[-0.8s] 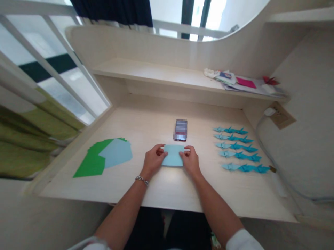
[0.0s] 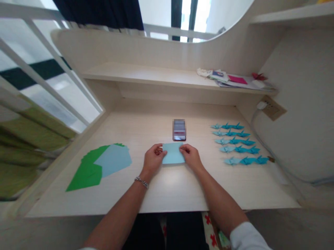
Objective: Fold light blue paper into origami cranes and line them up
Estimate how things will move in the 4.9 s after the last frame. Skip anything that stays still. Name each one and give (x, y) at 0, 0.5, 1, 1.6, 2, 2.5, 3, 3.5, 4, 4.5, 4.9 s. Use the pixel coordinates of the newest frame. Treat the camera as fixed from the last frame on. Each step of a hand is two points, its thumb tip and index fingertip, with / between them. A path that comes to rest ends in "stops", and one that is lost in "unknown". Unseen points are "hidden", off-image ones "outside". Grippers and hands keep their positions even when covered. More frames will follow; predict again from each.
light blue origami paper sheet: (173, 153) (180, 143) (180, 146) (180, 148) (180, 149) (181, 149) (180, 150) (181, 151) (180, 153) stops
left hand: (167, 152)/(164, 145) (175, 146)/(176, 145) (178, 145)/(177, 147) (177, 146)/(176, 142) (176, 146)/(176, 144) (177, 147)/(176, 144) (177, 147)/(176, 145) (177, 148)/(178, 146) (179, 150)/(180, 150) stops
right hand: (182, 150)/(180, 149) (186, 148)/(185, 147) stops

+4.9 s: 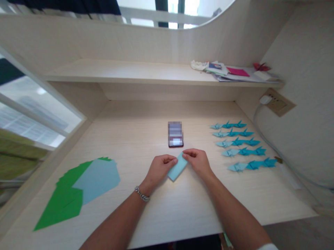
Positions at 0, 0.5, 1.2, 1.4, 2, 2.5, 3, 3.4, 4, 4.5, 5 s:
light blue origami paper sheet: (178, 167) (178, 167) (178, 167) (177, 169) (176, 170) (177, 169) (178, 166) (177, 164) (177, 163) (178, 159) (181, 156)
left hand: (177, 161)/(179, 162) (178, 161)/(180, 162) (178, 161)/(180, 161) (178, 161)/(180, 160) (178, 161)/(179, 163) (178, 160)/(180, 163) (177, 158)/(179, 159) (176, 156)/(177, 157) (175, 156)/(176, 157) (174, 154)/(175, 154) (177, 159)/(179, 159)

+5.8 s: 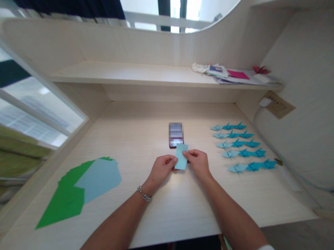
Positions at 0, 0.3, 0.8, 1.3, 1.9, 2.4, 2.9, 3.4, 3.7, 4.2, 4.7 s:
light blue origami paper sheet: (181, 157) (181, 156) (180, 154) (179, 154) (179, 154) (178, 152) (176, 153) (172, 164) (174, 168) (177, 166) (176, 165)
left hand: (179, 160)/(180, 165) (178, 159)/(179, 164) (176, 158)/(178, 160) (178, 159)/(178, 160) (177, 158)/(179, 161) (177, 157)/(177, 158) (176, 158)/(175, 156) (177, 160)/(174, 155) (170, 154)/(167, 149) (175, 158)/(175, 159) (173, 156)/(173, 157)
right hand: (184, 153)/(184, 154) (184, 153)/(183, 154) (181, 155)/(182, 159) (181, 155)/(182, 158) (181, 155)/(182, 158) (181, 155)/(181, 160) (178, 159)/(181, 163) (178, 162)/(179, 166) (179, 165)/(180, 168) (182, 162)/(181, 163) (181, 160)/(180, 162)

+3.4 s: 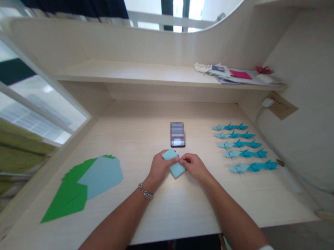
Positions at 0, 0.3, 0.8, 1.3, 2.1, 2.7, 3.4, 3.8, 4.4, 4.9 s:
light blue origami paper sheet: (174, 163) (175, 167) (178, 165) (177, 164) (179, 167) (180, 165) (175, 165) (174, 165) stops
left hand: (179, 159)/(176, 154) (172, 153)/(168, 148) (176, 157)/(176, 158) (175, 155)/(175, 156) (177, 160)/(179, 162) (175, 158)/(177, 157) (176, 158)/(177, 158) (176, 159)/(177, 156) (173, 159)/(174, 157) (174, 159)/(174, 158)
right hand: (179, 161)/(181, 165) (180, 164)/(181, 167) (183, 161)/(182, 163) (183, 159)/(181, 161) (183, 157)/(184, 158) (185, 154)/(186, 154) (181, 156)/(182, 153) (182, 157)/(182, 156) (183, 159)/(182, 156) (183, 160)/(182, 155)

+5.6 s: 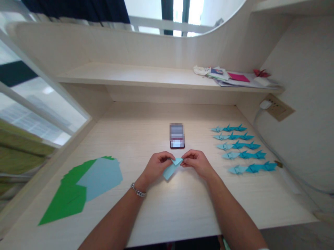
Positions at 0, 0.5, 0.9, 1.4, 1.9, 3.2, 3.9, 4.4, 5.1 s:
right hand: (183, 160)/(182, 158) (179, 164)/(177, 162) (179, 164)/(178, 162) (179, 164)/(178, 161) (179, 164)/(178, 160) (180, 160)/(181, 155) (179, 161)/(179, 160) stops

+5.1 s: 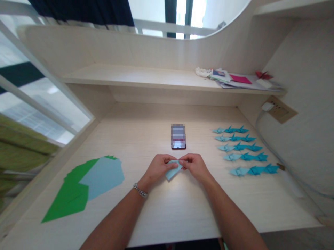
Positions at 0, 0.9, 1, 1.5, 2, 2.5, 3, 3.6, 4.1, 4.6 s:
light blue origami paper sheet: (173, 170) (173, 167) (173, 166) (176, 169) (165, 160) (174, 167) (175, 173) (171, 153) (180, 162) (178, 165)
left hand: (178, 165)/(179, 163) (175, 158)/(176, 163) (175, 157)/(176, 161) (177, 162)/(178, 165) (168, 154)/(168, 156) (175, 161)/(175, 163) (172, 164)/(174, 167) (176, 159)/(174, 154) (178, 162)/(179, 157) (176, 159)/(178, 159)
right hand: (179, 162)/(179, 162) (179, 161)/(180, 164) (180, 160)/(180, 163) (180, 164)/(179, 166) (189, 163)/(187, 164) (182, 164)/(182, 166) (186, 163)/(186, 166) (180, 157)/(181, 159) (179, 160)/(179, 163) (183, 158)/(181, 158)

